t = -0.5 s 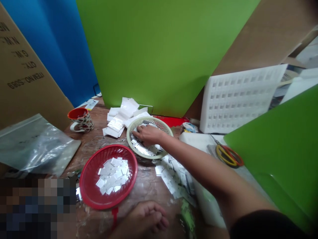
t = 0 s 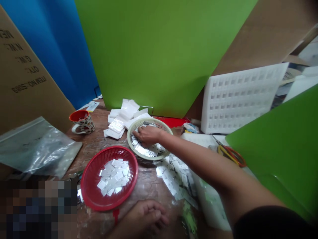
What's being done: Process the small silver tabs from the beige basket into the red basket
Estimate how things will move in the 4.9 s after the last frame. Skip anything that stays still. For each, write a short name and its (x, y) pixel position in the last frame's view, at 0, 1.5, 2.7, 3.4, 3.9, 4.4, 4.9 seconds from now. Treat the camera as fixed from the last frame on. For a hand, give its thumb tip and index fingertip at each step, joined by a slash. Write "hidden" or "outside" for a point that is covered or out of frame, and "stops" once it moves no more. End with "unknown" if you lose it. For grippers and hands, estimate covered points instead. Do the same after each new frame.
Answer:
handful of small silver tabs: hidden (143, 133) (159, 167) (150, 222) (158, 226) (154, 228) (147, 229)
single silver tab strip: hidden hidden hidden hidden hidden (168, 215) (169, 204)
left hand: (163, 212)/(164, 214) (158, 207)/(160, 209) (149, 175)/(166, 180) (152, 195)/(157, 185) (159, 214)/(156, 184) (157, 220)/(150, 188) (152, 218)/(145, 189)
right hand: (142, 142)/(134, 133) (143, 130)/(138, 128) (159, 161)/(153, 159) (156, 219)/(149, 201) (174, 236)/(167, 195) (175, 212)/(176, 216) (180, 200)/(179, 201)

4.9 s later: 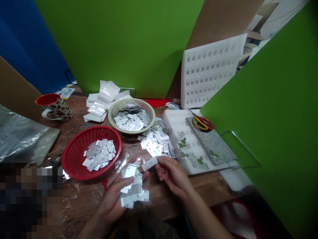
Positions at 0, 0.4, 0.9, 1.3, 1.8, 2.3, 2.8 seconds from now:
single silver tab strip: (150, 163) (150, 159) (130, 151) hidden hidden hidden hidden
single silver tab strip: hidden hidden hidden hidden (134, 167) (141, 167) (147, 180)
left hand: (136, 177)/(131, 160) (136, 175)/(130, 159) (135, 172)/(132, 161) (128, 166)/(136, 162) (131, 166)/(137, 163) stops
right hand: (158, 157)/(158, 160) (154, 166)/(156, 161) (134, 155)/(137, 151) (130, 168)/(130, 161) (133, 165)/(135, 162) (148, 163)/(148, 161) (160, 178)/(155, 179)

